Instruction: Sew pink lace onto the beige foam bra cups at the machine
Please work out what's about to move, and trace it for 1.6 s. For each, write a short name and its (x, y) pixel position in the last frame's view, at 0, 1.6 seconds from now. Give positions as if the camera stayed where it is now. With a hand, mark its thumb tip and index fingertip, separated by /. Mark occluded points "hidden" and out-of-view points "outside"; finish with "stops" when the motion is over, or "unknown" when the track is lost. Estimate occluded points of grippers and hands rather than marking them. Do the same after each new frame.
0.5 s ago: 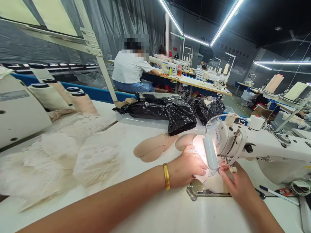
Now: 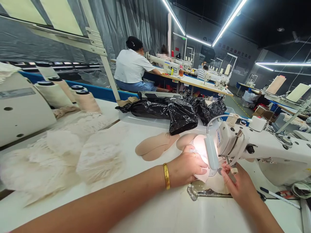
beige foam bra cup with lace: (204, 161) (201, 151)
left hand: (201, 174)/(204, 176) (201, 145)/(204, 143)
right hand: (225, 172)/(222, 170) (217, 177)/(211, 173)

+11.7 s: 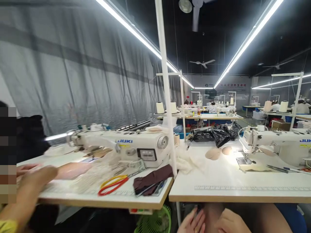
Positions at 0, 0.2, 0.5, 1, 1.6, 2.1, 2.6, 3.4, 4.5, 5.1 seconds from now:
pale pink lace piece: hidden (198, 163) (198, 163) (234, 183) (249, 175) (218, 184) (228, 183) (232, 165) (234, 172) (235, 171)
beige foam bra cup: (227, 151) (227, 151) (227, 151) (227, 151) (227, 151) (227, 151) (227, 151) (227, 151) (227, 151) (227, 145)
black thread snips: (278, 169) (278, 169) (278, 169) (278, 169) (278, 169) (267, 164) (234, 165) (270, 161) stops
left hand: (196, 207)/(199, 203) (202, 200)/(203, 197) unknown
right hand: (217, 228)/(216, 232) (228, 189)/(222, 190) (206, 178)/(204, 174) (244, 169)/(241, 171) (257, 154)/(252, 158) (266, 162)/(266, 166) (235, 165)/(236, 171) (252, 165)/(247, 169) (239, 156)/(242, 163) (240, 154)/(241, 162)

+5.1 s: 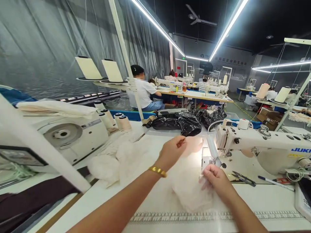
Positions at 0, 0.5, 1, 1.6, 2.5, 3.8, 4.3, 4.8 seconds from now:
pale pink lace piece: (192, 188) (200, 204) (192, 176) (188, 165) (191, 163) (192, 155) (191, 153) (183, 180)
beige foam bra cup: (193, 144) (189, 209) (192, 170) (196, 165) (198, 164) (199, 155) (199, 153) (195, 180)
left hand: (187, 143)/(189, 145) (197, 189)/(197, 171) (179, 166)/(183, 168) (198, 176)/(199, 181) (208, 174)/(209, 178) (211, 166)/(212, 168) (208, 162)/(210, 163) (192, 198)/(201, 199)
right hand: (203, 168)/(204, 176) (198, 186)/(200, 191) (208, 176)/(205, 178) (216, 175)/(208, 177) (219, 178)/(210, 179) (221, 174)/(214, 173) (221, 171)/(213, 168) (203, 183)/(207, 169)

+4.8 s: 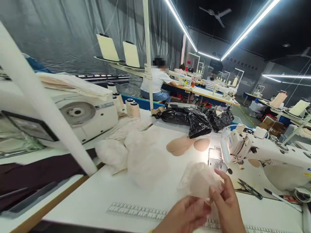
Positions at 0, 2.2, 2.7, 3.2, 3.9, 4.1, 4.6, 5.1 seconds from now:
pale pink lace piece: (191, 179) (197, 181) (216, 205) (224, 205) (222, 204) (220, 200) (219, 190) (219, 183)
beige foam bra cup: (203, 181) (212, 193) (216, 182) (221, 182) (220, 182) (219, 179) (218, 174) (217, 169)
left hand: (202, 201)/(209, 203) (212, 187)/(215, 191) (201, 189)/(206, 196) (207, 192)/(214, 196) (205, 191)/(212, 196) (206, 183)/(213, 190) unknown
right hand: (212, 187)/(214, 171) (220, 209)/(219, 191) (223, 175)/(217, 178) (227, 176)/(220, 178) (228, 176)/(220, 178) (228, 176)/(221, 177) (229, 178)/(226, 186) (235, 174)/(228, 173)

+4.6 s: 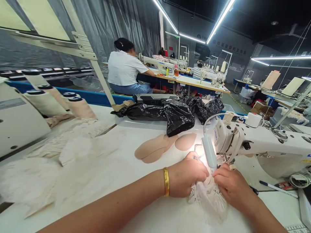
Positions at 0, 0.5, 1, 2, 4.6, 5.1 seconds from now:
pale pink lace piece: (209, 196) (208, 187) (209, 183) (202, 163) (201, 159) (201, 159)
beige foam bra cup: (207, 176) (206, 170) (206, 167) (202, 176) (206, 169) (205, 169)
right hand: (220, 178)/(217, 188) (227, 172)/(219, 173) (226, 167)/(220, 167) (225, 180)/(221, 180) (223, 165)/(221, 163) (224, 166)/(221, 163)

